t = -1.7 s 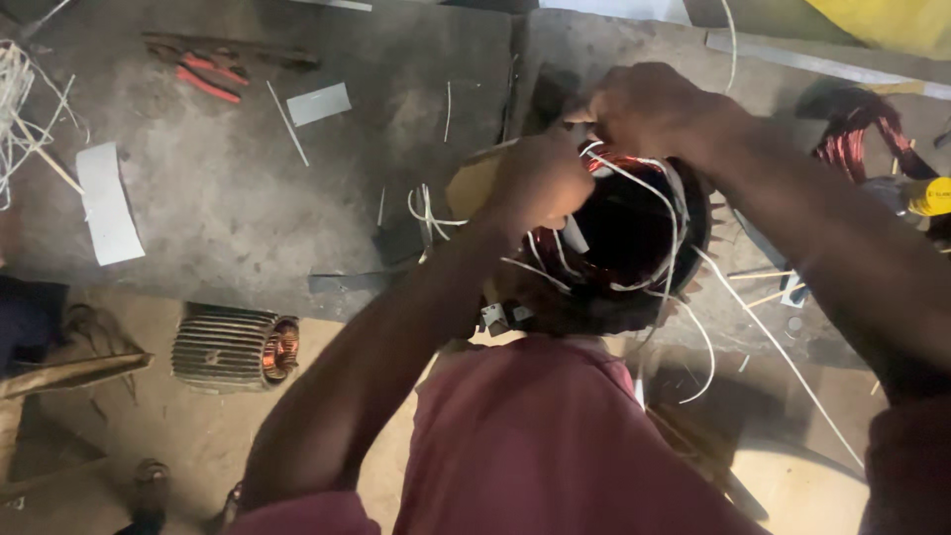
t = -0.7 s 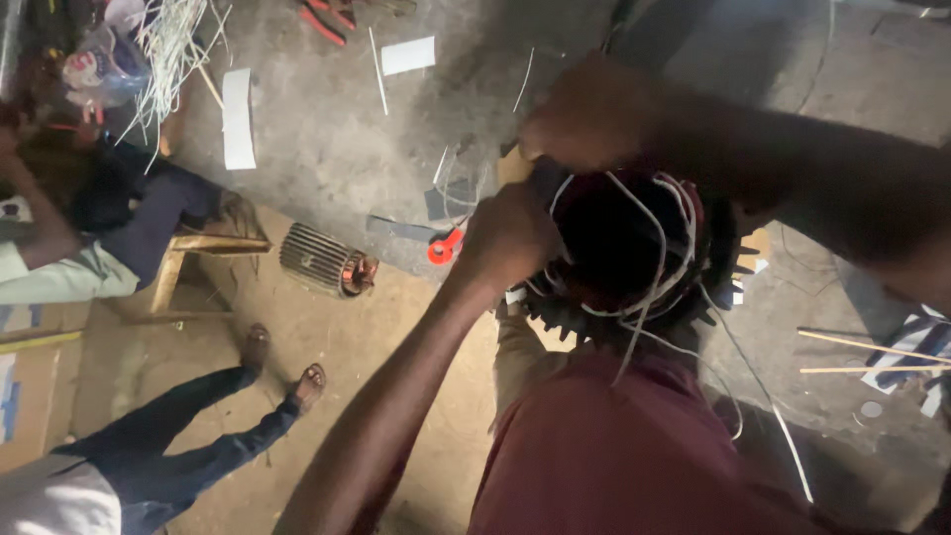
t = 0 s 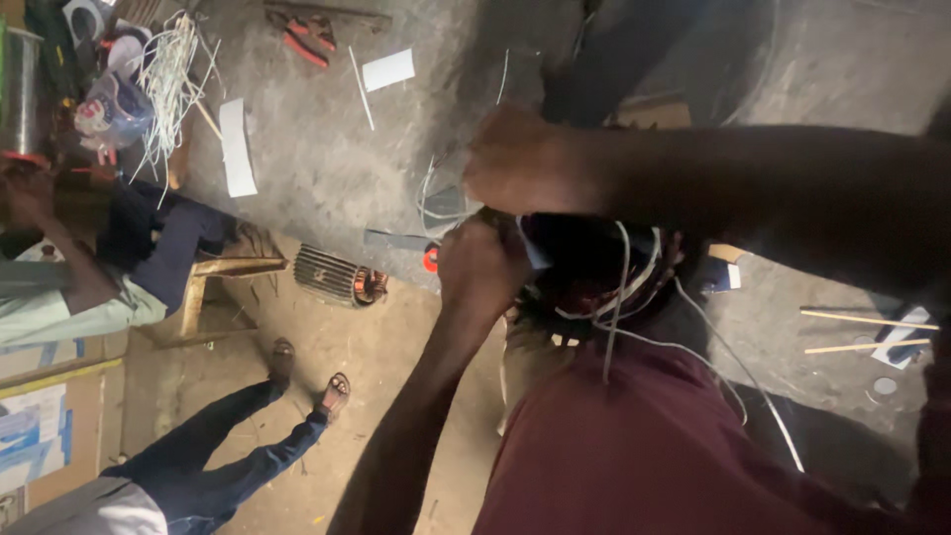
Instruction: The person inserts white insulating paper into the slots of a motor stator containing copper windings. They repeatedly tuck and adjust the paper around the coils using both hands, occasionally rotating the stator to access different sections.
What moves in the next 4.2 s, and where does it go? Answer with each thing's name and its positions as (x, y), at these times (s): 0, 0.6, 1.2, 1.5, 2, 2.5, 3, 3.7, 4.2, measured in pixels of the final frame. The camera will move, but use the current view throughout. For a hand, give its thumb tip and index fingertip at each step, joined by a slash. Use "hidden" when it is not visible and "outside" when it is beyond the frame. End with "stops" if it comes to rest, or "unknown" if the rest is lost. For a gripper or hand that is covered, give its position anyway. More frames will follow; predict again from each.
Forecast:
motor stator with copper windings: (594, 260) (597, 235) (611, 235) (630, 237) (644, 241) (639, 238) (620, 232) (599, 231) (602, 230)
curved strip of insulating paper: (508, 226) (546, 156) (616, 147) (653, 145) (682, 151) (657, 142) (617, 135) (583, 149) (590, 150)
left hand: (509, 225)/(506, 222) (524, 227)/(508, 203) (548, 201)/(548, 187) (565, 205)/(568, 191) (584, 205)/(582, 188) (574, 203)/(568, 195) (555, 188)/(557, 173) (531, 207)/(520, 209) (527, 204)/(525, 194)
right hand: (504, 205)/(493, 191) (591, 179)/(572, 164) (690, 209)/(698, 179) (708, 208)/(723, 194) (743, 212)/(761, 201) (734, 216)/(730, 181) (714, 213)/(733, 190) (649, 181)/(646, 151) (667, 188)/(666, 183)

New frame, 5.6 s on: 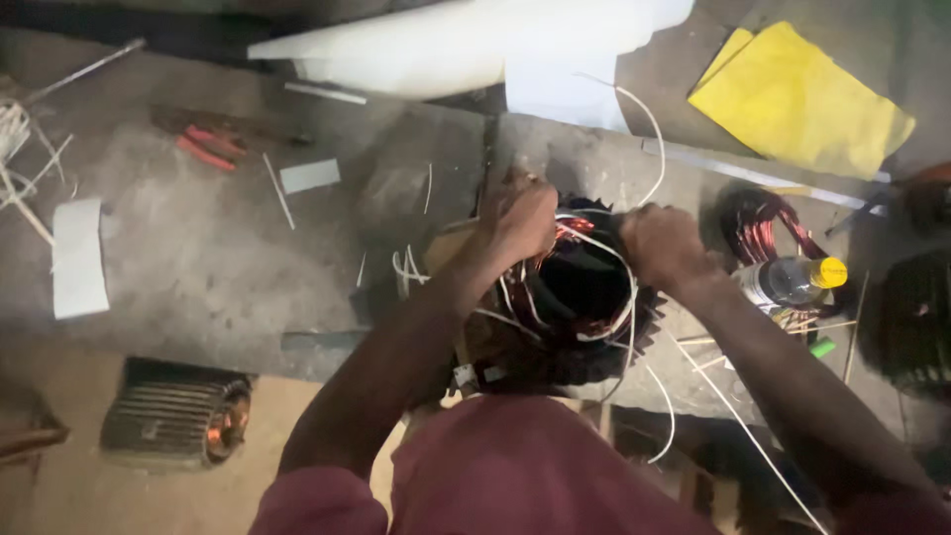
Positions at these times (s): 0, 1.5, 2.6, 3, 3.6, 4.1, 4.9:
motor stator with copper windings: (574, 282) (571, 300) (579, 311) (572, 320) (582, 312) (575, 330) (560, 321)
left hand: (542, 220)/(539, 213) (566, 225)/(564, 228) (580, 238)/(583, 235) (572, 246)/(580, 242) (580, 240)/(588, 245) (580, 247)/(579, 255) (549, 261)/(555, 254)
right hand: (636, 247)/(638, 242) (624, 269)/(628, 262) (642, 277)/(641, 267) (632, 286)/(639, 281) (638, 284)/(647, 277) (632, 307)/(639, 293) (618, 309)/(609, 288)

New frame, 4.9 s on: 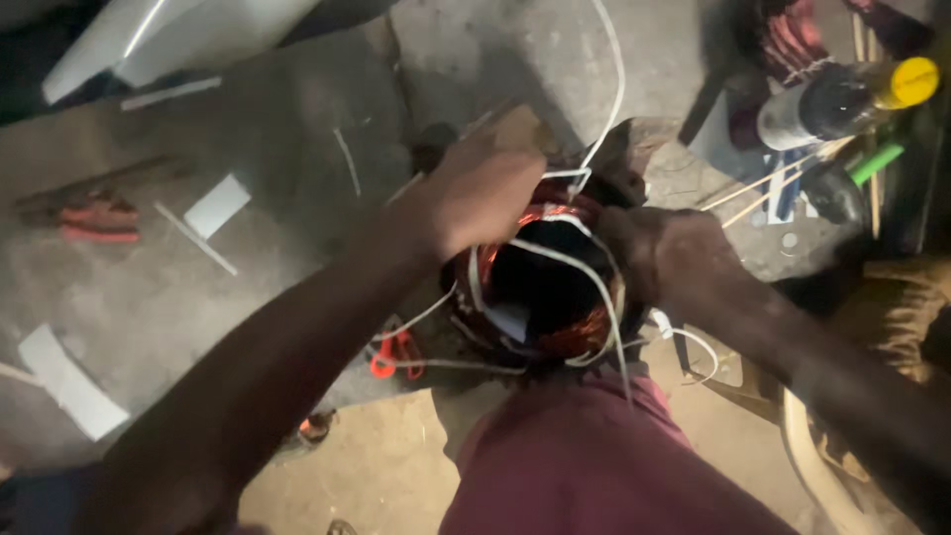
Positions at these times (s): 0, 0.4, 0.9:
motor stator with copper windings: (544, 276) (540, 269) (528, 258)
left hand: (506, 205)/(510, 191) (462, 222)/(462, 221) (451, 283)/(442, 274)
right hand: (610, 238)/(591, 210) (577, 206)/(547, 181) (516, 185)/(490, 184)

